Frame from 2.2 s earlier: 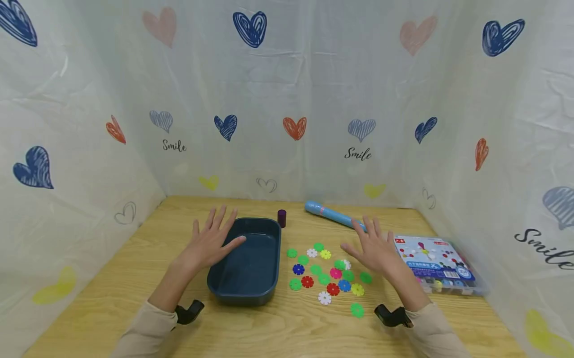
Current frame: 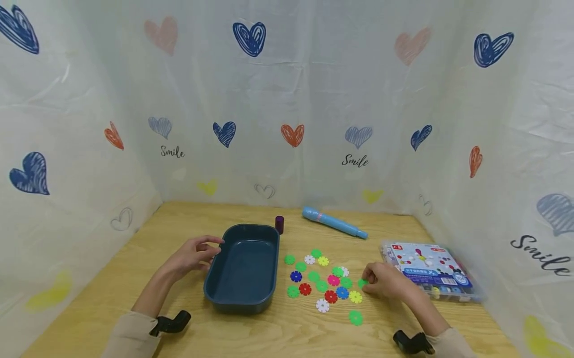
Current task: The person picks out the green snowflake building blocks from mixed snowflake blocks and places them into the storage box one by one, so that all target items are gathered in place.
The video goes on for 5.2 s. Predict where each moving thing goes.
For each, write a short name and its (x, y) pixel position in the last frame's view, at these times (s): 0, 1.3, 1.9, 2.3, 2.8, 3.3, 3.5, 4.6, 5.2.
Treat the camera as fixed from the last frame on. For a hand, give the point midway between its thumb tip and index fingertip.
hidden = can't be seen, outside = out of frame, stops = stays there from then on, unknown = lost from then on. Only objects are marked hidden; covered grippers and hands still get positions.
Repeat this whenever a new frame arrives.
green snowflake block: (362, 284) (360, 275) (333, 256) (307, 245) (279, 235) (261, 231) (258, 231) (244, 246) (241, 248)
right hand: (363, 288) (360, 274) (331, 254) (303, 244) (276, 234) (259, 230) (255, 230) (241, 246) (239, 243)

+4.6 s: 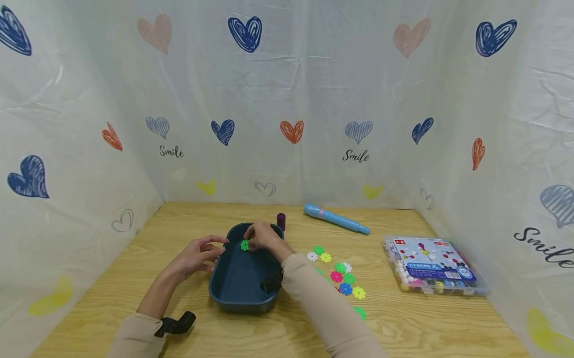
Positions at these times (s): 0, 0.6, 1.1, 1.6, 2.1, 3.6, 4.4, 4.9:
right hand: (243, 244) (240, 242) (253, 221) (291, 235) (322, 256) (336, 270) (338, 265) (331, 258)

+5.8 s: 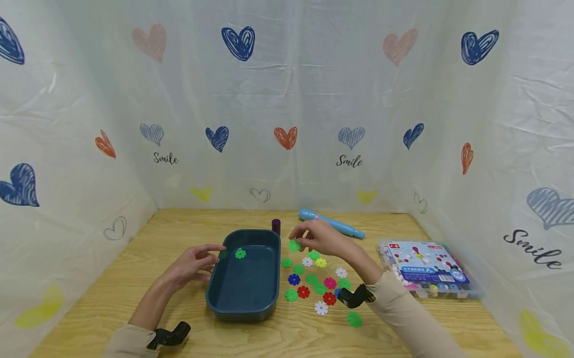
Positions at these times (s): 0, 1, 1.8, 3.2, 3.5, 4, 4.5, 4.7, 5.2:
green snowflake block: (294, 246) (257, 245) (245, 248) (237, 261) stops
right hand: (290, 243) (252, 241) (243, 246) (234, 261) (234, 260) (240, 246) (286, 242) (307, 248) (336, 271)

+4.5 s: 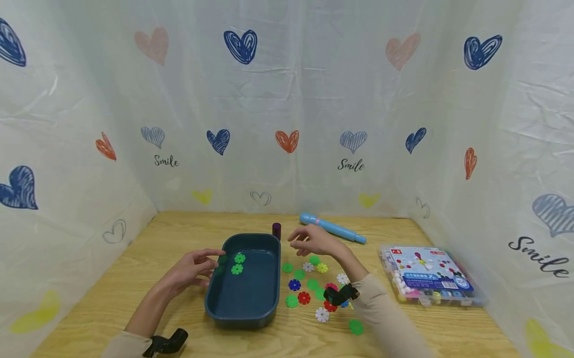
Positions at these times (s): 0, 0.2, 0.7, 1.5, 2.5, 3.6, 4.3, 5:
green snowflake block: (346, 290) (346, 290) (346, 290) (346, 290) (349, 287) (338, 260) (304, 254) (279, 253)
right hand: (287, 246) (308, 252) (337, 276) (345, 294) (348, 286) (334, 259) (300, 253) (274, 252)

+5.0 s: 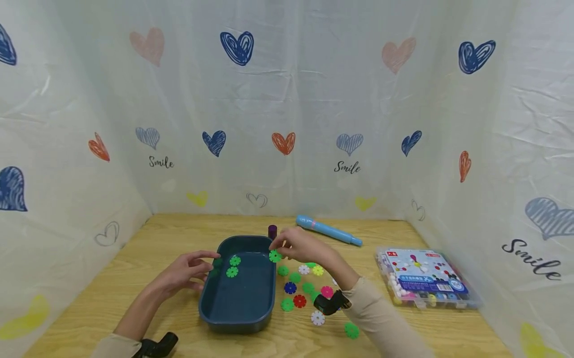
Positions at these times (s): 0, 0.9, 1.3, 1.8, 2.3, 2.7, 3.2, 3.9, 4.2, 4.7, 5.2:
green snowflake block: (274, 256) (242, 259) (235, 266) (230, 276) (231, 280) (229, 284) stops
right hand: (269, 255) (237, 257) (230, 263) (225, 274) (228, 277) (228, 276) (247, 261) (309, 268) (318, 282) (315, 299) (313, 302)

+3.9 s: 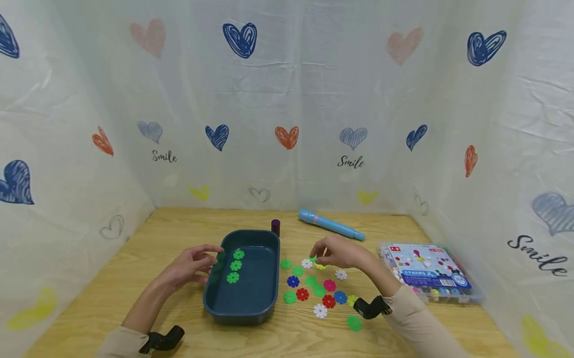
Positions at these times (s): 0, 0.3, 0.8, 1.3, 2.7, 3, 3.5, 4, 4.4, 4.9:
green snowflake block: (319, 290) (319, 290) (319, 290) (319, 291) (320, 268) (314, 262) (300, 252) (279, 251) (262, 256) (241, 263)
right hand: (312, 263) (321, 276) (317, 293) (315, 296) (317, 268) (311, 262) (296, 251) (275, 250) (257, 255) (236, 262)

